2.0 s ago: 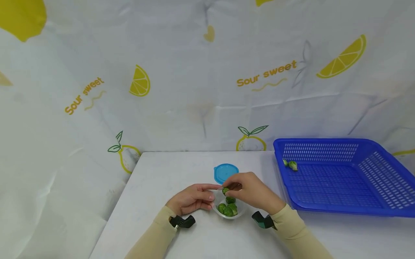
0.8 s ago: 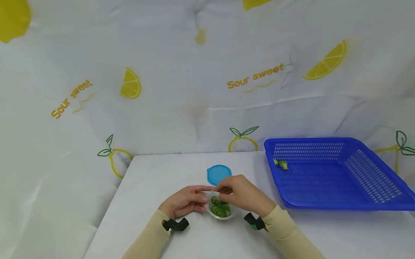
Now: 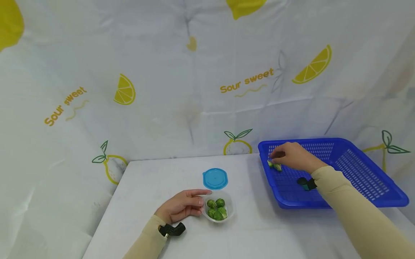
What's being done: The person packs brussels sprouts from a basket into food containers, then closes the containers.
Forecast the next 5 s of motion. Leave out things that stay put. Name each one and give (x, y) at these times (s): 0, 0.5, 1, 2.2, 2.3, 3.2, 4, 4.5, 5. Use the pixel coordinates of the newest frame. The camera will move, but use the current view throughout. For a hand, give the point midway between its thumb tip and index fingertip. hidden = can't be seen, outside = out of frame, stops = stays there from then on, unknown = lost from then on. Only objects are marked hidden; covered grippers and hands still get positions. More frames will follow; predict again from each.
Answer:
light green brussels sprout: (278, 167) (278, 167) (276, 165) (280, 162) (281, 162) (233, 187) (225, 198) (226, 203) (226, 203)
right hand: (276, 161) (283, 160) (281, 164) (285, 161) (284, 161) (235, 188) (227, 201) (228, 199) (244, 182)

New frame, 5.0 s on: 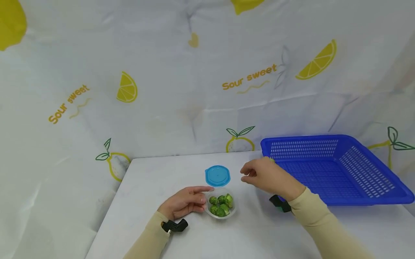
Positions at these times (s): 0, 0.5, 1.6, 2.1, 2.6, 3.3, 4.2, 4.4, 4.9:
small pale brussels sprout: (272, 161) (272, 161) (273, 161) (273, 160) (273, 158) (275, 158) (224, 192) (222, 198) (221, 203)
right hand: (247, 179) (274, 157) (278, 162) (276, 162) (279, 161) (280, 162) (229, 196) (226, 201) (224, 205)

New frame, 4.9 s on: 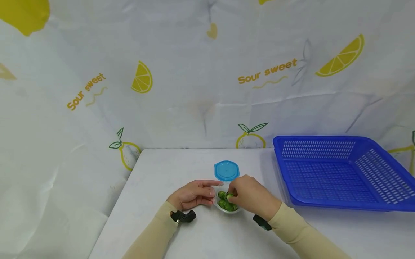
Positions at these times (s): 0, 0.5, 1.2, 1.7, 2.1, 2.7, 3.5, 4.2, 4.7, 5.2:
round blue lid: (227, 170) (227, 170) (227, 170) (227, 170) (226, 166) (227, 174) (228, 187) (230, 194) stops
left hand: (222, 190) (222, 190) (221, 168) (218, 166) (217, 166) (215, 174) (219, 185) (222, 191) (222, 192) (220, 195)
right hand: (234, 200) (241, 172) (242, 169) (243, 167) (243, 161) (247, 174) (248, 183) (247, 188) stops

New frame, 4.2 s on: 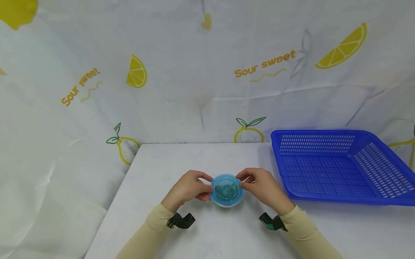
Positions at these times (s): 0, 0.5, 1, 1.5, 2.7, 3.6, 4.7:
round blue lid: (226, 189) (226, 189) (226, 190) (223, 182) stops
clear round food container: (226, 194) (226, 194) (226, 193) (224, 186) stops
left hand: (219, 187) (218, 187) (216, 190) (216, 180) stops
right hand: (244, 183) (243, 184) (243, 186) (241, 179) (239, 177) stops

